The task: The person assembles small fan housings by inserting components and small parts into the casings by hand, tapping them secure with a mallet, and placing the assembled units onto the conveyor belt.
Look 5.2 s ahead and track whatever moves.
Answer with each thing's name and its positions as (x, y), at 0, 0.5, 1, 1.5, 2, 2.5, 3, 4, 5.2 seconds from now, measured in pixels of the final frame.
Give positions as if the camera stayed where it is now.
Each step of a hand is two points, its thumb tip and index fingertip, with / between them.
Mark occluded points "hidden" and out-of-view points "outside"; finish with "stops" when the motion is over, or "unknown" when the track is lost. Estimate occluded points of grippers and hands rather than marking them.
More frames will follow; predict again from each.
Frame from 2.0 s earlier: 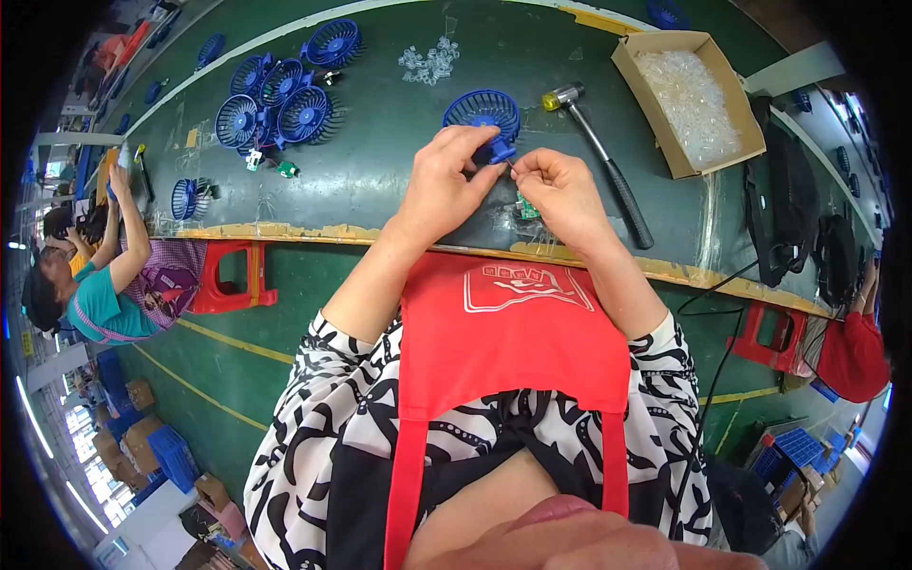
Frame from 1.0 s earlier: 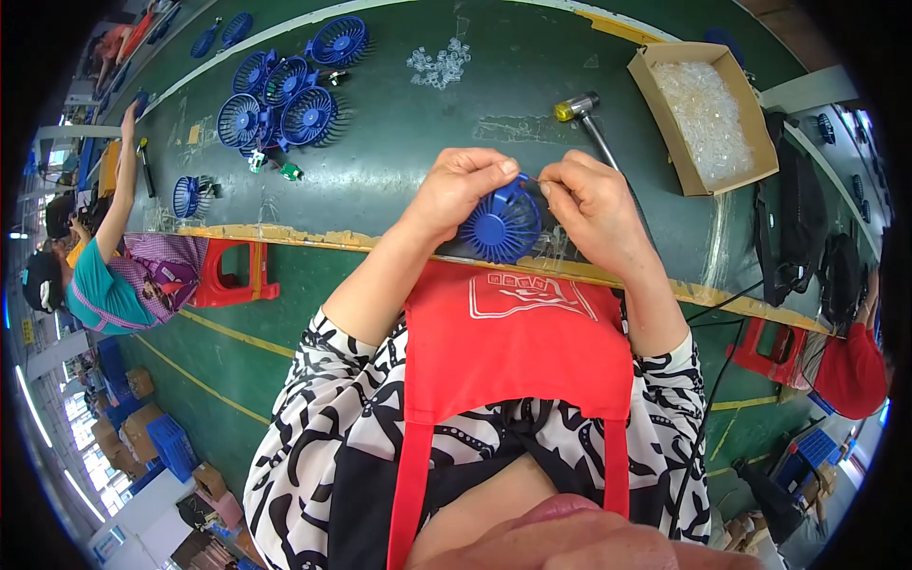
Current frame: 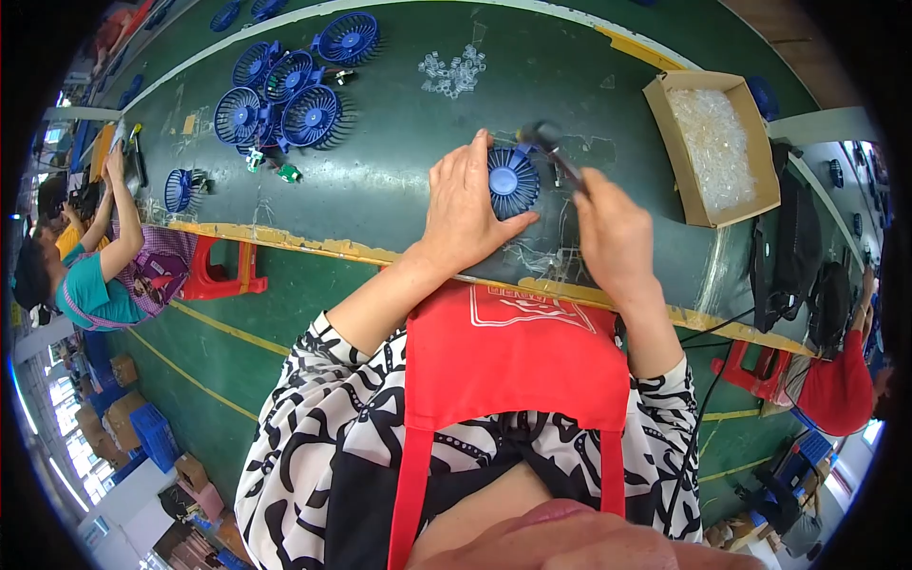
mallet with yellow tip and black handle: (573, 174) (584, 179) (626, 186) stops
blue fan housing with circuit board: (506, 181) (501, 186) (503, 198) (516, 203) (515, 201) (516, 204) (516, 206) (499, 260) outside
left hand: (528, 215)/(485, 129) (524, 222)/(485, 136) (528, 232)/(481, 138) (480, 155)/(472, 136) (427, 92)/(424, 85) (413, 109)/(420, 93) (411, 131)/(414, 124) (483, 195)/(489, 182) (584, 6)/outside
right hand: (582, 198)/(586, 170) (592, 204)/(596, 179) (549, 172)/(547, 169) (553, 173)/(549, 175) (555, 174)/(552, 175) (557, 176)/(555, 176) (563, 171)/(555, 171) (515, 196)/(507, 204) (516, 162)/(512, 148)

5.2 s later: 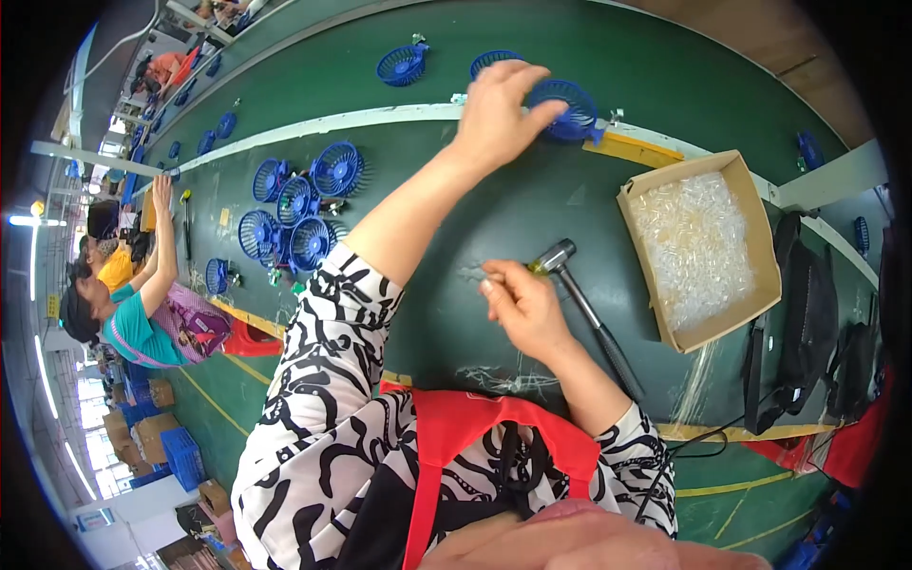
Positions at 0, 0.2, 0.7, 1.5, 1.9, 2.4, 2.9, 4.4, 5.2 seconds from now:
mallet with yellow tip and black handle: (584, 308) (584, 308) (584, 308) (584, 308) (584, 308) (584, 308) (584, 308) (598, 290) (518, 320)
blue fan housing with circuit board: (561, 111) (632, 99) (632, 99) (632, 99) (632, 99) (632, 99) (632, 99) (632, 99) hidden
blue fan housing with circuit board: (494, 64) (511, 72) (516, 92) (460, 319) (450, 306) (443, 294) (441, 303) (464, 311) (444, 336)
left hand: (553, 106)/(536, 73) (524, 103)/(496, 84) (512, 153)/(490, 122) (454, 342)/(456, 333) (466, 326)/(467, 318) (464, 327)/(461, 289) (463, 330)/(460, 308) (492, 258)/(481, 265) (481, 355)/(429, 281)
right hand: (485, 288)/(484, 272) (479, 293)/(476, 277) (494, 272)/(488, 260) (527, 291)/(521, 294) (474, 336)/(479, 332) (478, 339)/(474, 332) (475, 345)/(472, 339) (594, 298)/(606, 284) (524, 335)/(519, 308)

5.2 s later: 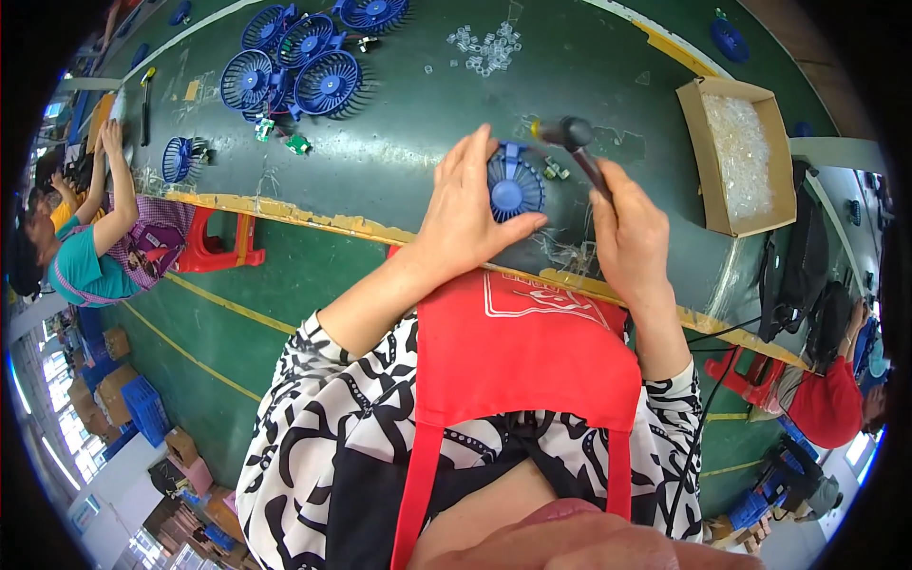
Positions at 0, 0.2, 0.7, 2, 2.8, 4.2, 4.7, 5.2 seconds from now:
mallet with yellow tip and black handle: (597, 180) (594, 182) (629, 204) (633, 188) stops
blue fan housing with circuit board: (510, 191) (517, 182) (517, 183) (530, 216) (544, 232) (497, 25) outside outside
blue fan housing with circuit board: hidden hidden hidden hidden hidden outside outside (685, 4)
left hand: (534, 224)/(486, 131) (541, 222)/(483, 128) (534, 225)/(475, 136) (481, 151)/(471, 114) (494, 147)/(502, 140) (480, 34)/(470, 41) outside (654, 25)/(660, 9)
right hand: (597, 199)/(601, 166) (590, 200)/(597, 163) (603, 207)/(608, 169) (570, 188)/(557, 176) (560, 178)/(549, 180) (528, 151)/(522, 145) (512, 166)/(510, 154) (517, 161)/(511, 149)

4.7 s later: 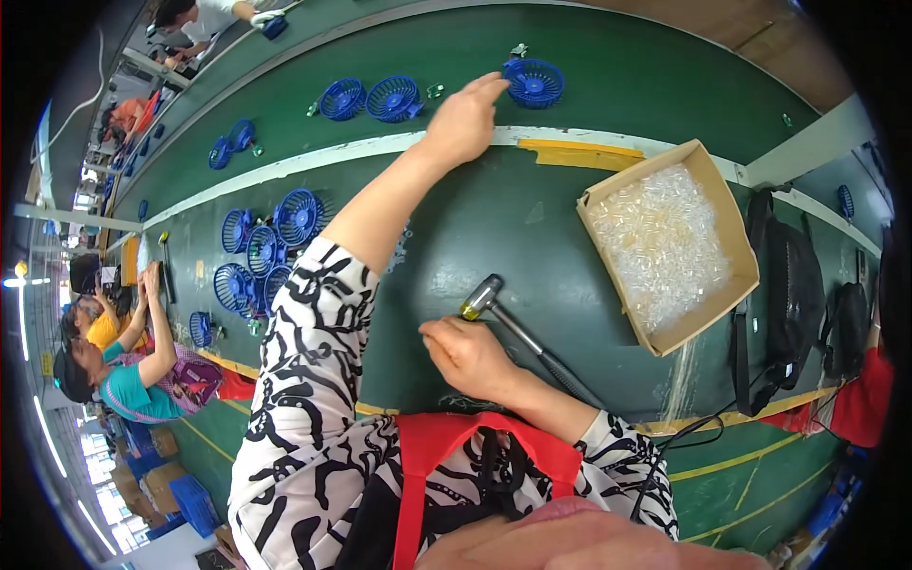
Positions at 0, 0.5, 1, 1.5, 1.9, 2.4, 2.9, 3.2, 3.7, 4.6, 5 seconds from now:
mallet with yellow tip and black handle: (533, 345) (533, 345) (533, 345) (533, 345) (533, 345) (533, 345) (533, 345) (533, 345) (533, 345) (487, 326) (503, 309)
blue fan housing with circuit board: (534, 83) (554, 96) (427, 330) (407, 347) (409, 332) (409, 383) (422, 406) (421, 404) (446, 379) (436, 332) (439, 334)
left hand: (491, 111)/(504, 85) (539, 135)/(538, 114) (444, 325)/(431, 292) (422, 382)/(417, 361) (433, 365)/(425, 347) (421, 371)/(420, 357) (435, 365)/(444, 366) (435, 359)/(445, 363) (468, 322)/(466, 329) (469, 349)/(403, 297) (469, 354)/(407, 299)
right hand: (431, 340)/(427, 330) (432, 336)/(426, 326) (464, 301)/(461, 294) (474, 298)/(467, 293) (447, 369)/(455, 365) (441, 384)/(438, 378) (459, 381)/(456, 376) (469, 387)/(469, 384) (493, 350)/(497, 339) (495, 342)/(490, 320) (510, 325)/(508, 298)

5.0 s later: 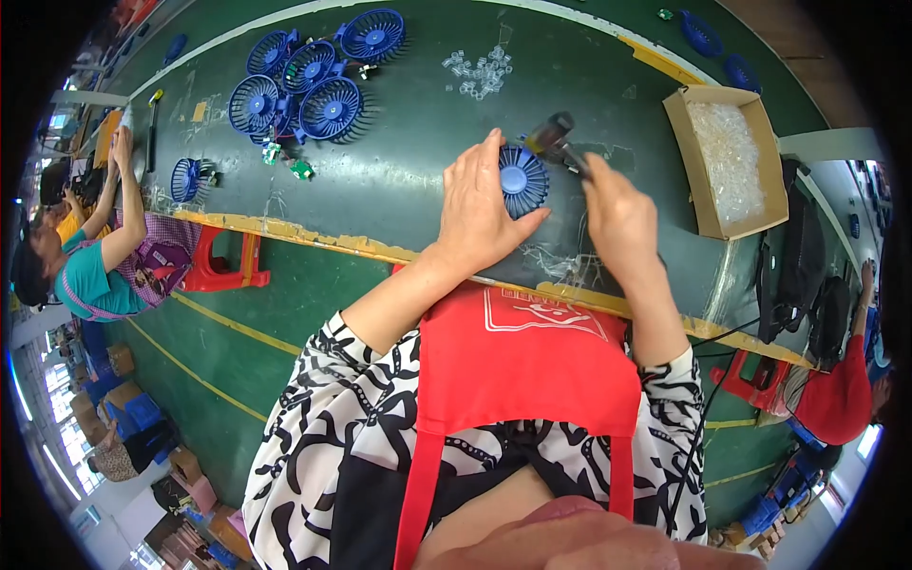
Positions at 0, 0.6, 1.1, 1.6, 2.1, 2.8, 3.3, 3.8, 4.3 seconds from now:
mallet with yellow tip and black handle: (584, 170) (629, 176) stops
blue fan housing with circuit board: (516, 181) (517, 193) (540, 219) (545, 212) (548, 251) (552, 258) (547, 2) (653, 9) (653, 9)
blue fan housing with circuit board: hidden hidden hidden hidden hidden hidden (636, 14) (636, 14) (712, 29)
left hand: (536, 215)/(494, 132) (537, 226)/(494, 137) (449, 104)/(442, 97) (443, 108)/(442, 100) (519, 188)/(527, 175) (535, 199)/(543, 191) (504, 9)/(491, 1) (701, 58)/(710, 44) (722, 68)/(734, 58)
right hand: (588, 187)/(592, 159) (558, 173)/(550, 173) (566, 185)/(561, 190) (566, 183)/(560, 186) (560, 193)/(548, 203) (553, 197)/(546, 211) (552, 166)/(545, 167) (525, 183)/(530, 187) (525, 185)/(526, 183)

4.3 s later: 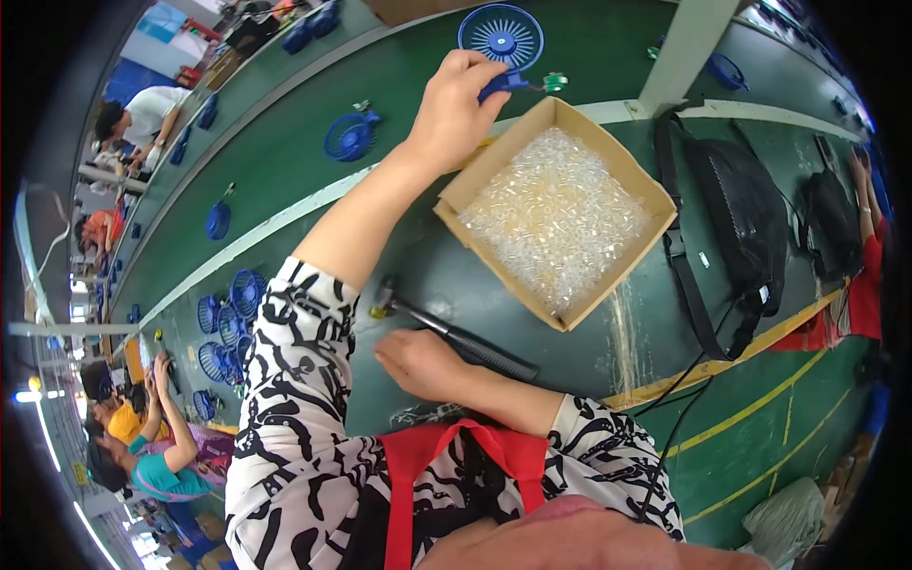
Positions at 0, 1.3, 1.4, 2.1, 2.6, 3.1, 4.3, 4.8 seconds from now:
blue fan housing with circuit board: (500, 40) (379, 306) (378, 307) (370, 310) (373, 321) (375, 315) (412, 391) (418, 350)
left hand: (503, 99)/(507, 72) (381, 372)/(366, 363) (381, 372)/(365, 362) (375, 371)/(349, 349) (369, 380)/(354, 365) (375, 377)/(351, 351) (365, 379)/(376, 377) (385, 329)/(385, 341)
right hand: (382, 358)/(386, 353) (395, 378)/(402, 360) (396, 378)/(402, 363) (387, 378)/(388, 372) (384, 386)/(381, 381) (390, 386)/(388, 381) (389, 391)/(385, 390) (418, 334)/(414, 319)

